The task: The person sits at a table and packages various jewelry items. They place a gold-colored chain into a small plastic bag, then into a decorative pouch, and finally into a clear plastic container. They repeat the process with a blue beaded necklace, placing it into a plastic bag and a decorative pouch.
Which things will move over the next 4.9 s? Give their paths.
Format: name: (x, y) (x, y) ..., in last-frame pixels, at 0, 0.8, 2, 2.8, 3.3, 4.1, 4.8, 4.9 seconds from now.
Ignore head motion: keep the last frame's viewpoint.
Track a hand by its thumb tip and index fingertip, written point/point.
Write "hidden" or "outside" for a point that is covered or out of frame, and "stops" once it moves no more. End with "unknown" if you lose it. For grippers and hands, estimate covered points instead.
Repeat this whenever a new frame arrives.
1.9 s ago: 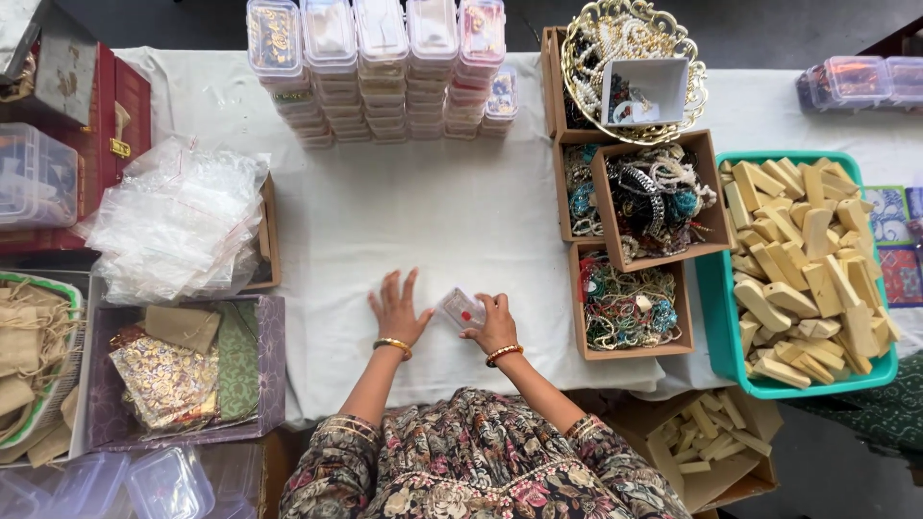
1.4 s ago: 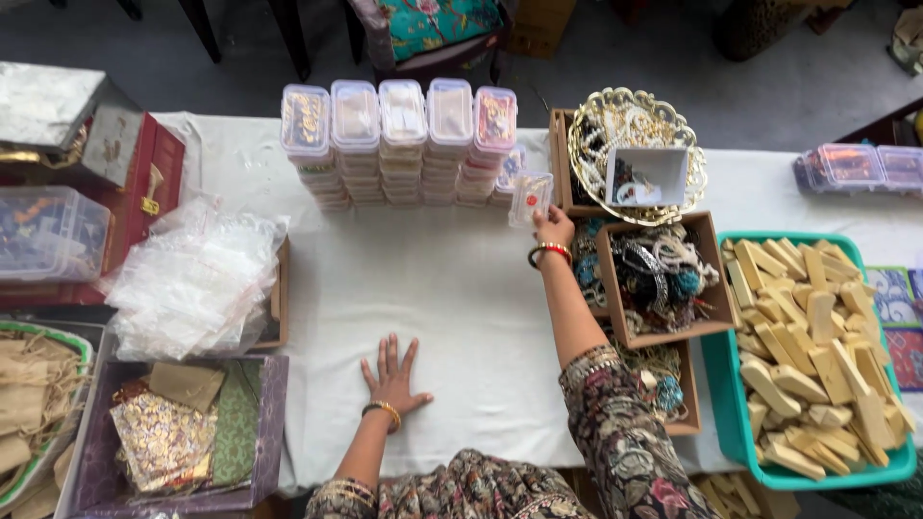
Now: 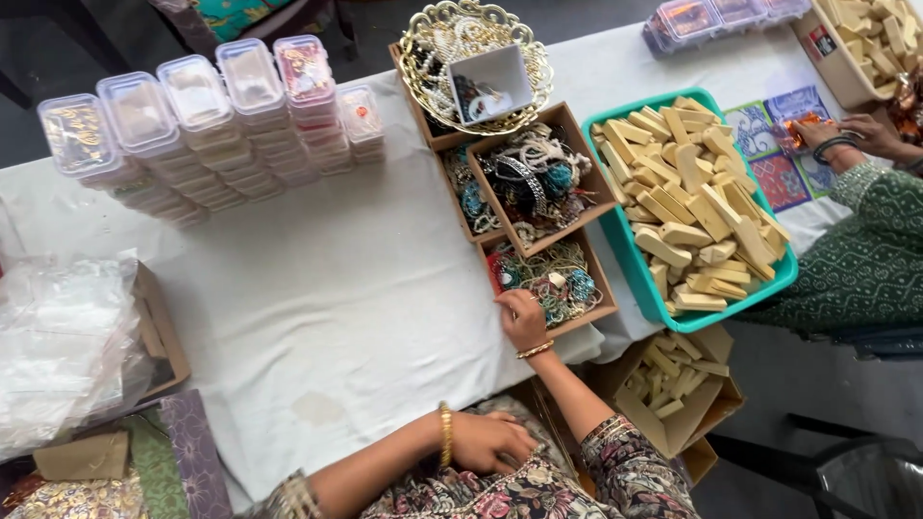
blue beaded necklace: (580, 284) (579, 276) (443, 314) (384, 329) (409, 312) (397, 334) (380, 356) (378, 355)
left hand: (511, 477)/(515, 471) (531, 482)/(552, 481) (429, 333)/(434, 321) (357, 339)/(359, 334) (397, 389)/(401, 382) (387, 348)/(387, 339) (352, 359)/(347, 368) (352, 360)/(347, 365)
right hand: (502, 302)/(496, 299) (579, 274)/(584, 264) (455, 301)/(453, 286) (412, 313)/(409, 310) (415, 295)/(413, 297) (416, 327)/(408, 319) (404, 339)/(392, 334) (401, 346)/(392, 338)

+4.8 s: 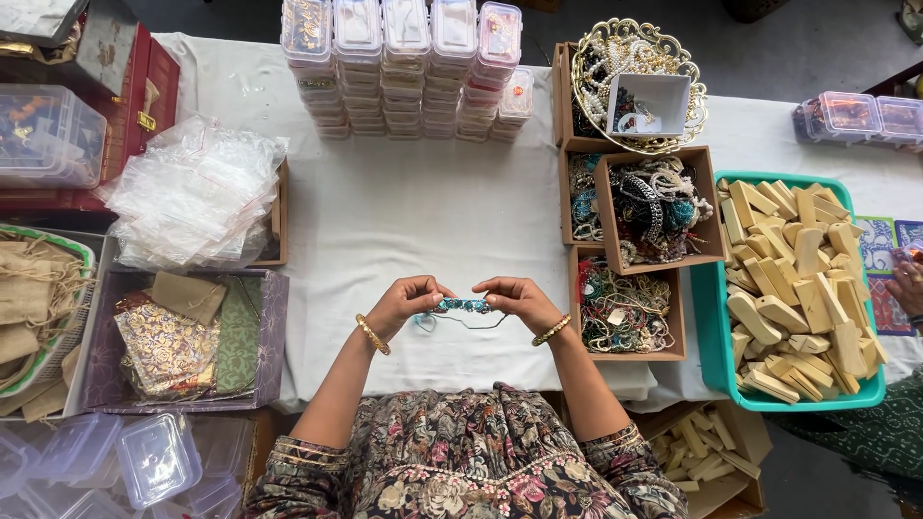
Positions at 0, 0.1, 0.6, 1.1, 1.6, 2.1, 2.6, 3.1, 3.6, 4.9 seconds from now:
blue beaded necklace: (463, 306) (460, 304) (449, 302) (452, 315) (458, 314) (456, 316) (463, 317) (462, 326) (459, 333) (435, 302)
left hand: (441, 296)/(433, 303) (441, 297)/(433, 301) (425, 306)/(425, 306) (406, 339)/(413, 333) (435, 318)/(442, 308) (423, 325)/(426, 318) (442, 333)/(449, 315) (446, 338)/(446, 325) (451, 347)/(446, 326) (443, 310)/(446, 297)
right hand: (487, 300)/(477, 292) (482, 305)/(475, 295) (476, 295)/(475, 297) (497, 317)/(492, 314) (479, 317)/(479, 305) (488, 321)/(488, 315) (481, 326)/(485, 311) (467, 339)/(467, 335) (456, 329)/(453, 329) (442, 316)/(453, 300)

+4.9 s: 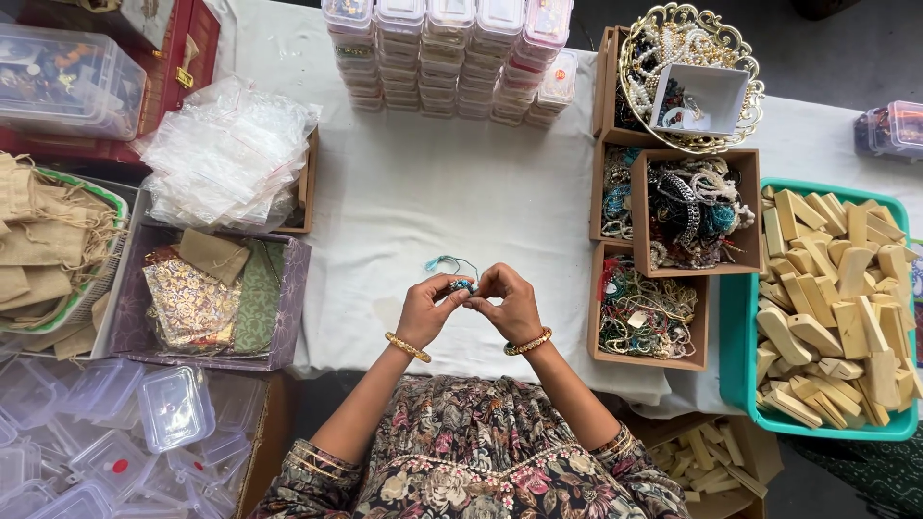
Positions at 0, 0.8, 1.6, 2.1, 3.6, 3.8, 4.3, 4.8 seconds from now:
blue beaded necklace: (460, 285) (435, 284) (449, 306) (445, 293) (460, 315) (449, 303) (454, 312) (454, 315)
left hand: (468, 294)/(472, 282) (424, 265)/(428, 257) (439, 291)/(453, 289) (430, 286)/(434, 277) (454, 297)/(462, 296) (437, 290)/(445, 288) (441, 287)/(456, 292) (451, 297)/(457, 293)
right hand: (466, 300)/(478, 285) (450, 307)/(445, 303) (455, 314)/(449, 307) (468, 309)/(470, 297) (462, 302)/(461, 279) (484, 295)/(481, 281) (461, 299)/(455, 292) (457, 296)/(453, 285)

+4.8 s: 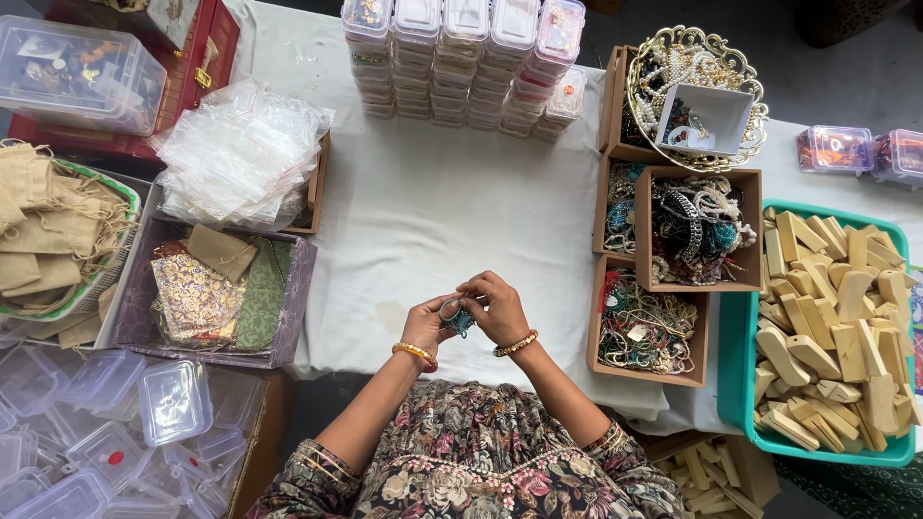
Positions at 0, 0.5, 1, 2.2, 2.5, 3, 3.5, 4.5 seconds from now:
blue beaded necklace: (459, 319) (453, 313) (460, 321) (489, 292) (482, 291) (469, 298) (469, 294) (459, 304)
left hand: (457, 301)/(462, 297) (449, 305)/(453, 296) (454, 304)/(466, 302) (486, 320)/(485, 271) (458, 285)/(454, 267) (468, 292)/(472, 280) (464, 295)/(467, 277) (343, 226)/(350, 208)
right hand: (463, 299)/(460, 289) (475, 325)/(456, 296) (463, 316)/(464, 310) (508, 271)/(481, 263) (509, 267)/(479, 265) (479, 273)/(458, 270) (485, 279)/(470, 267) (459, 297)/(451, 284)

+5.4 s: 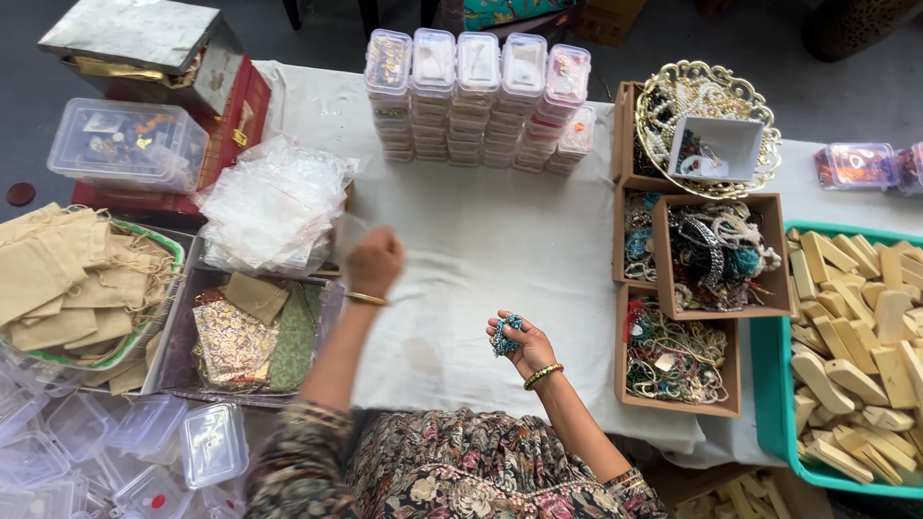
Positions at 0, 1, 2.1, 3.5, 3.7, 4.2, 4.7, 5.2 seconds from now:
blue beaded necklace: (505, 334) (532, 353) (493, 339) (492, 347) (489, 339) (486, 335) (490, 336) (493, 332)
small clear plastic bag: (350, 238) (446, 297) (450, 298) (449, 300) (452, 303) (460, 309) (455, 310) (451, 308)
left hand: (393, 238)/(389, 246) (466, 324)/(468, 301) (462, 326)/(465, 324) (461, 325)/(459, 327) (466, 329)/(463, 330) (469, 329)/(467, 331) (465, 330)/(464, 330) (471, 339)/(472, 327)
right hand: (505, 326)/(499, 312) (529, 344)/(524, 331) (491, 329)/(485, 319) (489, 340)/(485, 330) (484, 333)/(481, 324) (482, 330)/(479, 322) (484, 333)/(481, 325) (491, 324)/(490, 316)

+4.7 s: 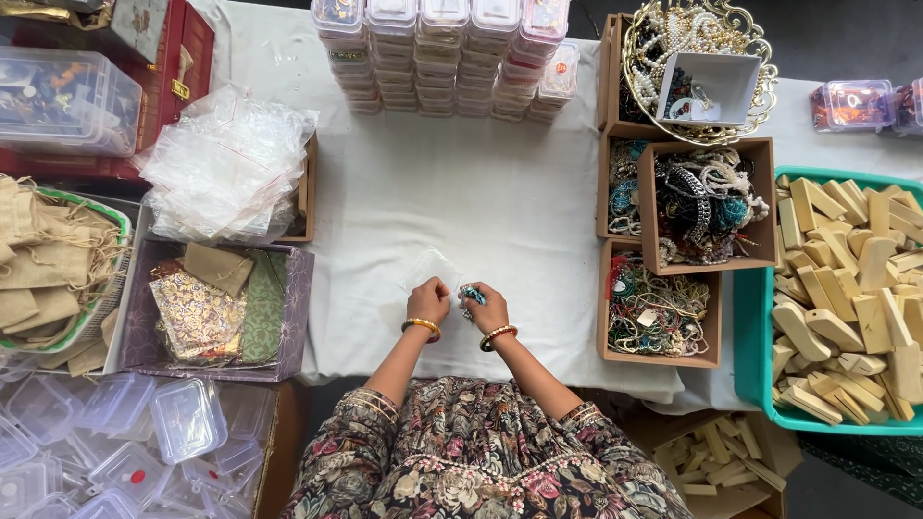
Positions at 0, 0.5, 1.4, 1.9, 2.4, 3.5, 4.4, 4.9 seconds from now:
blue beaded necklace: (470, 300) (474, 295) (464, 299) (463, 300) (463, 293) (453, 274) (480, 303) (481, 294)
small clear plastic bag: (434, 274) (429, 272) (427, 277) (432, 271) (438, 265) (450, 271) (480, 300) (486, 288)
left hand: (445, 294)/(444, 294) (452, 303)/(452, 291) (449, 297)/(446, 297) (454, 287)/(448, 288) (453, 291)/(450, 288) (461, 289)/(457, 289) (463, 292)/(466, 255) (471, 270)/(484, 273)
right hand: (464, 297)/(461, 289) (472, 287)/(470, 279) (463, 293)/(459, 288) (455, 296)/(454, 295) (458, 305)/(460, 290) (469, 291)/(467, 279) (485, 297)/(484, 289) (487, 298)/(491, 267)

